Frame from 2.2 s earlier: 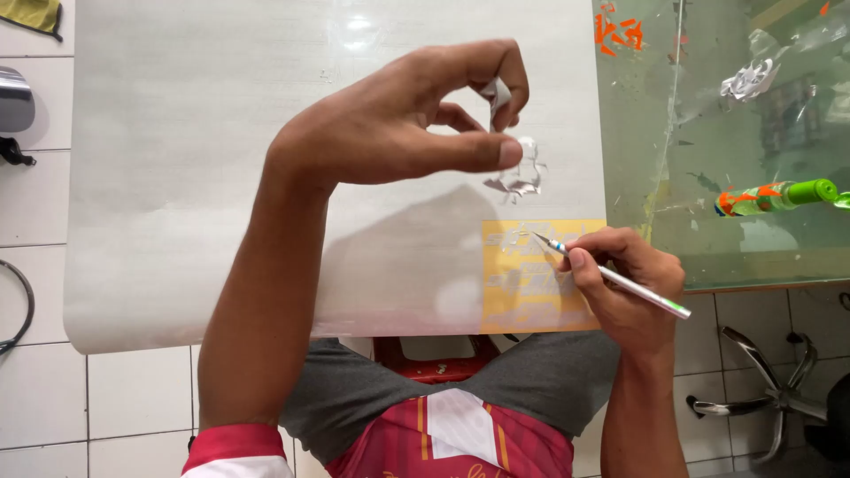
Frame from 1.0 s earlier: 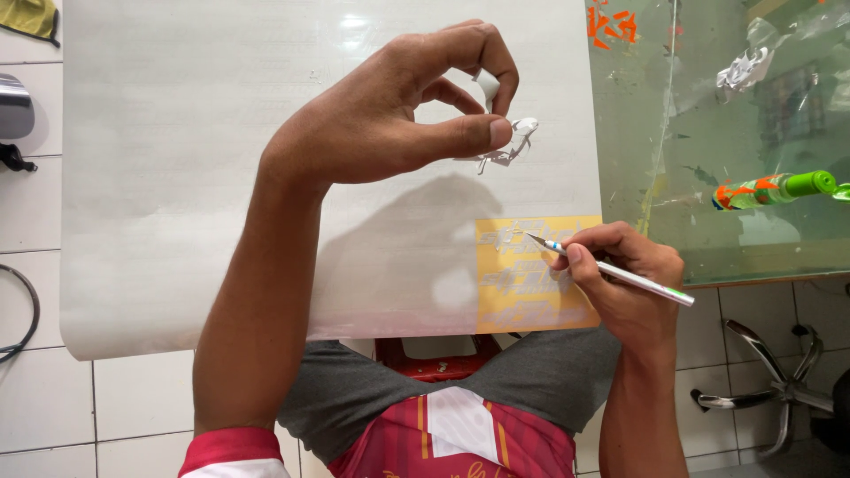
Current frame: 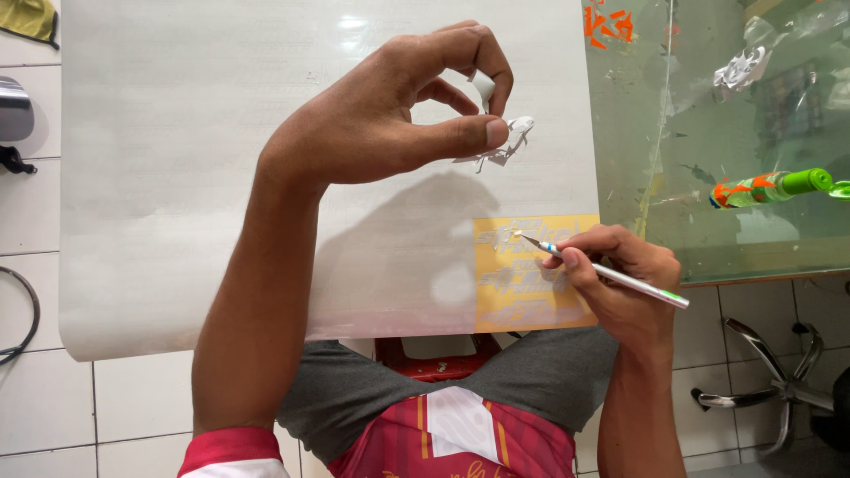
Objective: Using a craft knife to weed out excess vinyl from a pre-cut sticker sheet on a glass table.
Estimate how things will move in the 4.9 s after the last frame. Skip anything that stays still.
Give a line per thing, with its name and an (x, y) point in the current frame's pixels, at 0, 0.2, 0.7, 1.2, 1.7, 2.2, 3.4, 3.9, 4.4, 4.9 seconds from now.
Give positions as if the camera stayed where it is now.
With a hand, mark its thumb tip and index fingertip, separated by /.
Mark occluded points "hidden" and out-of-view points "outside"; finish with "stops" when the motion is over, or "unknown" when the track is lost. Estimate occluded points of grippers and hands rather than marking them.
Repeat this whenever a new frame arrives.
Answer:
silver craft knife: (606, 271) (609, 268) (578, 268) (573, 272) (610, 270) (605, 269) (602, 272) (605, 272) (601, 274) (695, 215)
crumpled white vinyl scrap: (509, 141) (510, 140) (510, 140) (511, 138) (507, 138) (513, 127) (522, 152) (525, 156) (525, 149) (545, 87)
left hand: (506, 125)/(491, 113) (506, 125)/(491, 113) (509, 123)/(493, 113) (511, 123)/(495, 113) (514, 119)/(491, 114) (522, 76)/(517, 115) (509, 235)/(509, 162) (512, 234)/(513, 166) (546, 213)/(516, 153) (540, 80)/(545, 102)
right hand: (566, 249)/(566, 251) (573, 247)/(570, 241) (545, 251)/(528, 227) (540, 261)/(524, 231) (578, 243)/(575, 239) (566, 249)/(562, 249) (567, 249)/(562, 249) (570, 250)/(564, 252) (565, 252)/(558, 253) (678, 179)/(640, 177)

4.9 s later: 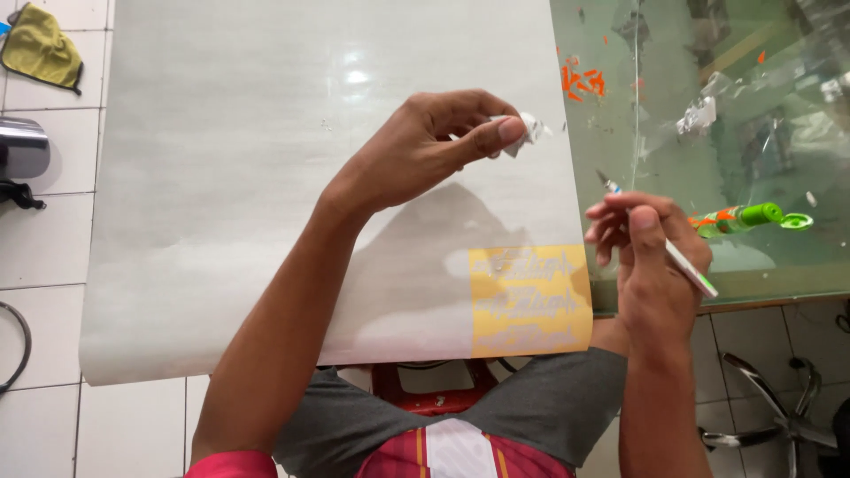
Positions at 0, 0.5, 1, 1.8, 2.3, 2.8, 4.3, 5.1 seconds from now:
silver craft knife: (660, 239) (559, 80) (531, 103) (534, 104) (549, 104) (560, 111) (544, 115) (551, 112)
crumpled white vinyl scrap: (522, 131) (498, 76) (482, 92) (495, 103) (503, 97) (492, 89) (504, 99) (502, 94)
left hand: (517, 126)/(523, 143) (482, 73)/(493, 62) (500, 104)/(477, 79) (497, 104)/(479, 93) (497, 83)/(491, 69) (493, 90)/(482, 58) (496, 106)/(498, 59) (501, 91)/(473, 47)
right hand: (642, 207)/(612, 206) (510, 68)/(509, 66) (489, 95)/(495, 72) (489, 109)/(502, 66) (517, 94)/(514, 85) (516, 88)/(522, 86) (504, 103)/(504, 100) (499, 103)/(517, 72)

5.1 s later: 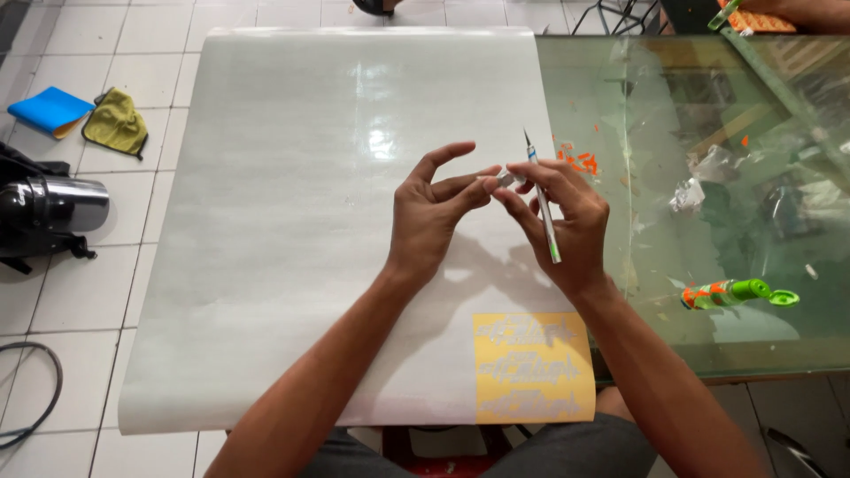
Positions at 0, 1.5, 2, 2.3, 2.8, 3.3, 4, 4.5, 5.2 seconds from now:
silver craft knife: (542, 199) (735, 191) (810, 223) (487, 251) (500, 263) (594, 361) (583, 372) stops
crumpled white vinyl scrap: (503, 178) (712, 192) (683, 200) (683, 200) (683, 200) (683, 200) (683, 200) (683, 200) hidden
left hand: (497, 183)/(475, 145) (513, 221)/(516, 218) (462, 170)/(482, 177) (354, 144)/(379, 139) (391, 142)/(418, 150) (508, 229)/(508, 220) (497, 290)/(518, 255) (508, 338)/(525, 250) (502, 296)/(521, 255)
right hand: (497, 191)/(511, 167) (690, 200)/(732, 170) (781, 164)/(742, 183) (468, 242)/(477, 241) (483, 249)/(490, 250) (563, 337)/(553, 332) (549, 350)/(548, 348) stops

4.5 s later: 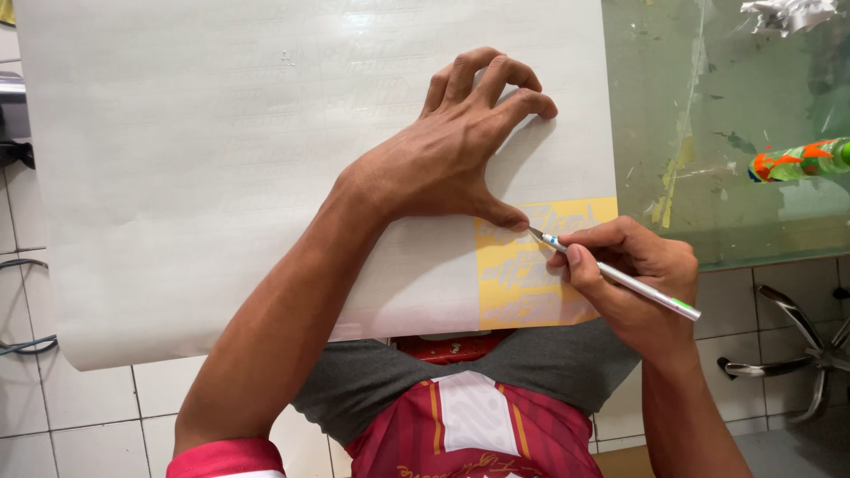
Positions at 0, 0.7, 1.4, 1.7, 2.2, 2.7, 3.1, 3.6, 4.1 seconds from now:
left hand: (519, 235)/(547, 114) (512, 183)/(540, 122) (501, 227)/(536, 131) (503, 233)/(537, 127) (509, 205)/(534, 127) (501, 190)/(525, 125) (502, 193)/(523, 129) (496, 224)/(530, 123) (496, 224)/(527, 127)

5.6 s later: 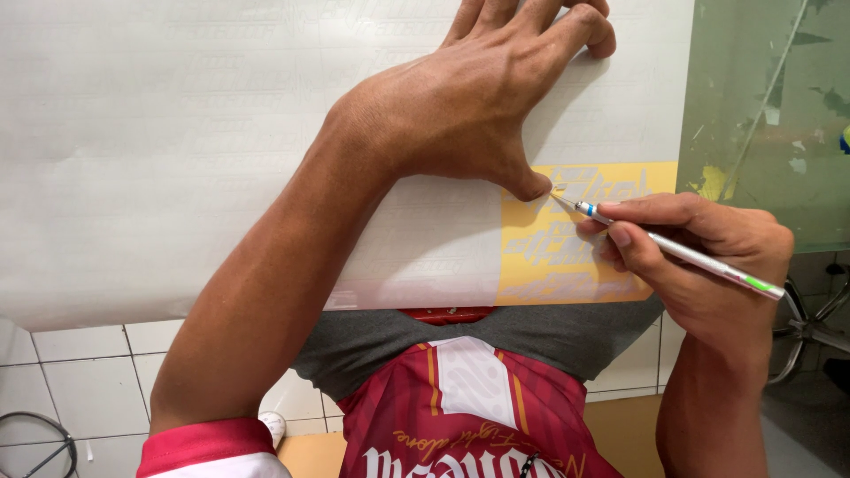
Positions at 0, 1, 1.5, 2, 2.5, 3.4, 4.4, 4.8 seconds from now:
silver craft knife: (667, 246) (674, 249) (686, 246) (684, 241) (687, 245) (722, 247) (777, 198) (785, 198)
large white vinyl sticker sheet: (339, 133) (339, 133) (339, 133) (339, 133) (339, 133) (305, 49) outside outside
left hand: (529, 194)/(596, 62) (539, 190)/(594, 66) (542, 181)/(595, 67) (550, 180)/(595, 66) (557, 181)/(596, 63) (574, 204)/(613, 51) (637, 147)/(666, 100) (645, 148)/(663, 110)
right hand: (614, 226)/(611, 210) (619, 224)/(620, 210) (636, 209)/(632, 204) (630, 208)/(627, 204) (634, 208)/(631, 206) (684, 202)/(668, 194) (708, 165)/(697, 154) (712, 165)/(696, 154)

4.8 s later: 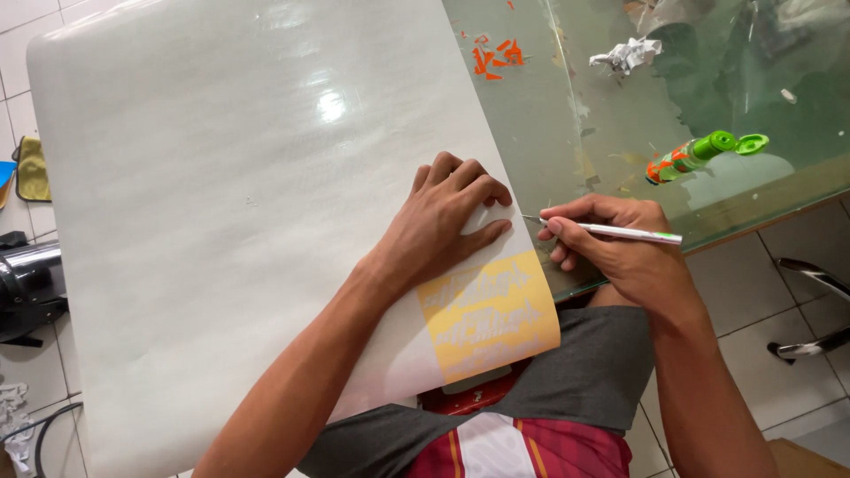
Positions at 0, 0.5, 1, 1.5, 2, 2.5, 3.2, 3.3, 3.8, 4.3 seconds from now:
silver craft knife: (604, 230) (610, 239) (602, 264) (592, 267) (573, 262) (573, 264) (558, 268) (558, 267) (548, 264) (540, 268)
thin white vinyl strip: (515, 234) (519, 229) (507, 246) (492, 247) (482, 248) (466, 248) (450, 248) (449, 249) (440, 245) (434, 247)
left hand: (507, 227)/(503, 204) (511, 221)/(513, 222) (496, 241)/(494, 237) (492, 243)/(484, 234) (477, 249)/(466, 239) (456, 244)/(447, 228) (446, 249)/(441, 223) (440, 249)/(436, 225) (423, 243)/(422, 224) (420, 227)/(424, 220)
right hand: (549, 225)/(543, 219) (557, 230)/(550, 231) (544, 241)/(538, 232) (542, 235)/(537, 232) (522, 236)/(514, 233) (519, 240)/(514, 238) (503, 244)/(500, 246) (505, 245)/(502, 247) (495, 245)/(494, 244) (487, 247)/(485, 244)

